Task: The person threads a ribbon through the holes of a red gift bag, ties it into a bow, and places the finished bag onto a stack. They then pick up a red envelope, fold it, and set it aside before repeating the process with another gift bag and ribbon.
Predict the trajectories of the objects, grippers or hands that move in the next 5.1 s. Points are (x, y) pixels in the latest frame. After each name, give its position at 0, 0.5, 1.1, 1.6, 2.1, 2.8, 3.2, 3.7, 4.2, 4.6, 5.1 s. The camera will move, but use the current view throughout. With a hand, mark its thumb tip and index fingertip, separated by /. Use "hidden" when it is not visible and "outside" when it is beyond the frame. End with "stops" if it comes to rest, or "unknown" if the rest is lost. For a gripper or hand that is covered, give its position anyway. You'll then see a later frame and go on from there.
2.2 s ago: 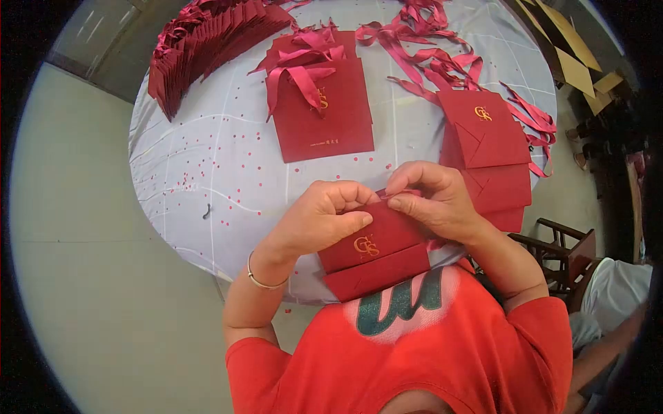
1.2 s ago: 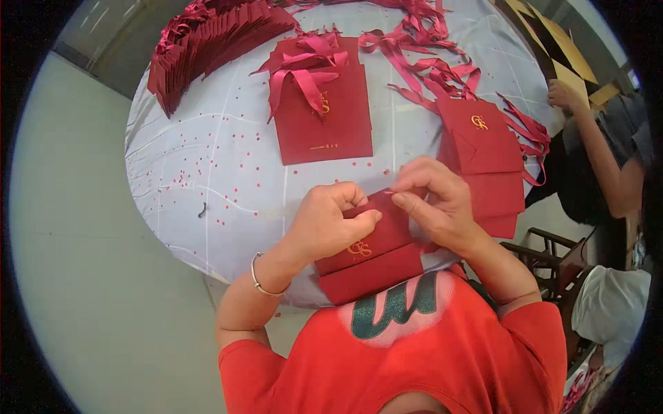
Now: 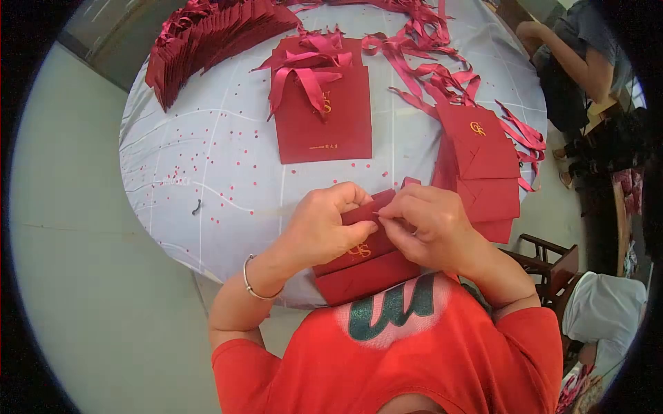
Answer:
red gift bag with gold logo: (366, 252) (369, 258) (379, 259) (379, 263) (369, 258) stops
pink satin ribbon: (409, 183) (407, 197) (404, 212) (394, 215) (399, 224) (425, 231) (422, 227) (407, 208) (410, 187) (409, 175) (406, 176)
left hand: (367, 225)/(363, 209) (358, 217)/(369, 205) (373, 224)/(365, 211) (377, 231)/(363, 219) (368, 219)/(363, 200) (367, 210)/(363, 203) stops
right hand: (392, 222)/(394, 217) (377, 216)/(383, 207) (386, 210)/(379, 203) (367, 208)/(355, 189) (373, 147)/(379, 126) (439, 249)/(422, 225) (489, 218)/(495, 187) (431, 219)/(432, 189) (438, 180)/(439, 173) (441, 149)/(433, 126) (480, 94)/(472, 86)

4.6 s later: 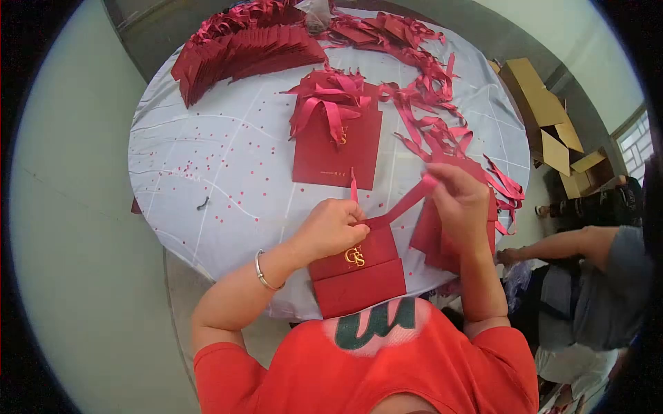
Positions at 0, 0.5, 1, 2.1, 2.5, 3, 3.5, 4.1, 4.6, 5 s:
red gift bag with gold logo: (357, 267) (358, 269) (363, 269) (362, 257) (362, 259) (362, 256) (356, 261) (349, 267) (347, 275) (362, 270)
pink satin ribbon: (405, 204) (404, 203) (373, 195) (372, 204) (367, 204) (370, 200) (364, 199) (363, 199) (364, 196) (367, 185)
left hand: (362, 229)/(358, 227) (363, 231)/(359, 224) (356, 225)/(361, 210) (326, 227)/(338, 229) (335, 233)/(340, 234) (346, 234)/(336, 233) (337, 222)/(337, 228) (336, 225)/(337, 232) (335, 226)/(332, 234) (336, 230)/(339, 233)
right hand: (433, 185)/(430, 166) (470, 144)/(465, 138) (376, 222)/(373, 210) (386, 221)/(386, 212) (378, 219)/(378, 212) (384, 216)/(383, 207) (359, 234)/(361, 226) (351, 238)/(354, 234) (341, 237)/(343, 235) (349, 226)/(355, 220)

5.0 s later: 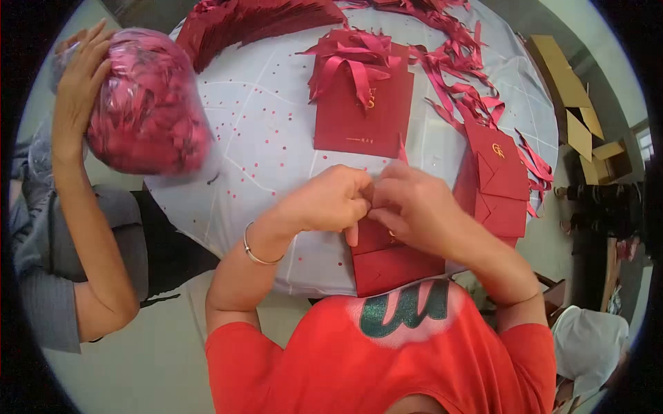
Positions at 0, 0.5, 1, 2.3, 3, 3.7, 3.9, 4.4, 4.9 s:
red gift bag with gold logo: (394, 252) (410, 245) (415, 244) (414, 239) (411, 241) (414, 242) (414, 244) stops
pink satin ribbon: (402, 155) (419, 214) (419, 222) (418, 209) (411, 217) (415, 218) stops
left hand: (366, 206)/(369, 209) (376, 216)/(374, 204) (379, 218)/(373, 209) (382, 206)/(382, 201) (386, 214)/(391, 204) (390, 215)/(392, 209) (387, 219)/(392, 214) stops
right hand: (381, 202)/(387, 195) (385, 209)/(372, 202) (384, 152)/(390, 138) (429, 190)/(434, 187) (406, 176)/(420, 173) (408, 168)/(409, 168) (396, 164)/(400, 172) (384, 160)/(406, 178) (377, 182)/(404, 178)

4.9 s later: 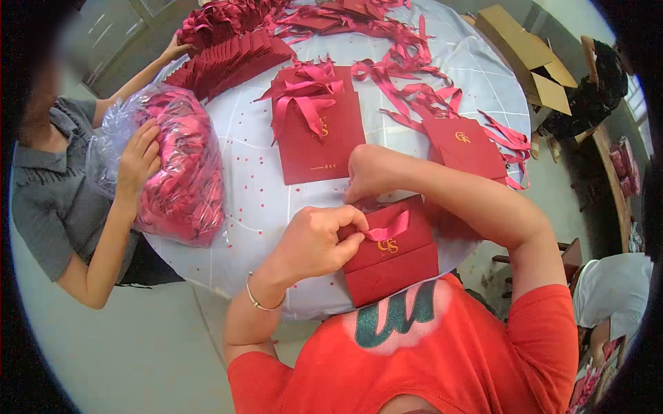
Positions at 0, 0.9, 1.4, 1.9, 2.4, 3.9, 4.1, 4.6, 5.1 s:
red gift bag with gold logo: (390, 252) (391, 251) (396, 250) (395, 252) (395, 252) (392, 218) (408, 208) (379, 225) (369, 247)
pink satin ribbon: (388, 229) (389, 229) (387, 220) (387, 217) (386, 217) (362, 181) (370, 176) (359, 158) (358, 170)
left hand: (359, 235)/(360, 229) (362, 232)/(363, 217) (364, 240)/(366, 221) (365, 234)/(370, 217) (366, 232)/(365, 214) (341, 205)/(338, 199) (351, 203)/(348, 196) (314, 175)/(318, 181) (352, 210)/(349, 198)
right hand: (346, 201)/(372, 191) (349, 158)/(361, 155) (347, 148)/(358, 146) (367, 132)/(376, 137) (397, 197)/(410, 192) (456, 229)/(460, 196) (442, 220)/(442, 197) (392, 269)/(372, 252) (401, 246)/(406, 226)

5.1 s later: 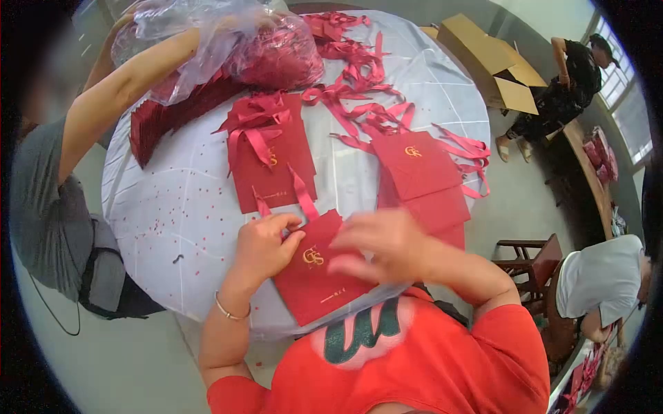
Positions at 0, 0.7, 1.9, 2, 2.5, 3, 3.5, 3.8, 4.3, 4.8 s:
pink satin ribbon: (354, 143) (336, 113) (361, 200) (361, 201) (360, 198) (358, 173) (353, 180) stops
left hand: (301, 235)/(297, 223) (300, 233)/(295, 223) (311, 238)/(313, 234) (316, 240)/(320, 234) (316, 242)/(323, 237) (317, 238)/(322, 234) (317, 241)/(322, 236) (322, 248)/(326, 241) (323, 252)/(326, 248) (320, 231)/(317, 226)
right hand: (341, 268)/(344, 248) (333, 138)/(339, 132) (350, 272)/(334, 261) (350, 273)/(336, 262) (350, 268)/(338, 259) (338, 224)/(339, 218) (335, 234)/(335, 225) (335, 237)/(335, 229) (334, 236)/(332, 230) (339, 231)/(338, 220)

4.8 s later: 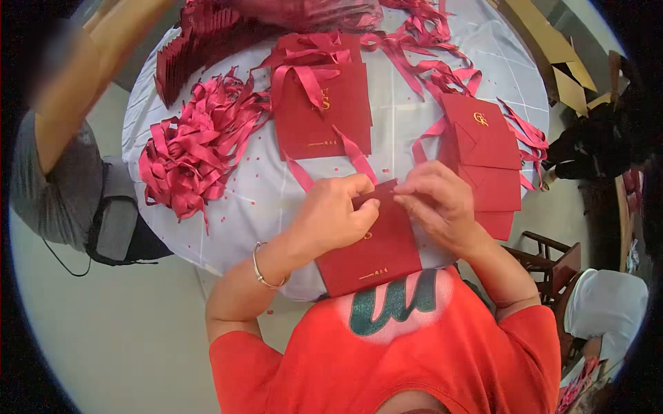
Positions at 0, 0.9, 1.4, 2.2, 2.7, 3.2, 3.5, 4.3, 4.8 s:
pink satin ribbon: (355, 155) (355, 158) (352, 158) (311, 186) (310, 186) (312, 183) (312, 182) (297, 175) (290, 165)
pink satin ribbon: (421, 145) (421, 162) (424, 140) (404, 207) (400, 207) (404, 207) (411, 217) (364, 176) (368, 173)
left hand: (374, 195)/(370, 188) (368, 203)/(371, 202) (367, 209)/(367, 202) (379, 219)/(371, 209) (379, 215)/(372, 207) (378, 211)/(373, 206) (377, 211)/(373, 207) (349, 205)/(363, 199) (330, 216)/(339, 210)
right hand: (399, 200)/(401, 188) (384, 215)/(388, 211) (381, 205)/(383, 193) (363, 150)/(366, 139) (355, 128)/(361, 118) (423, 213)/(427, 196) (468, 244)/(451, 214) (380, 203)/(372, 190) (388, 195)/(386, 186)

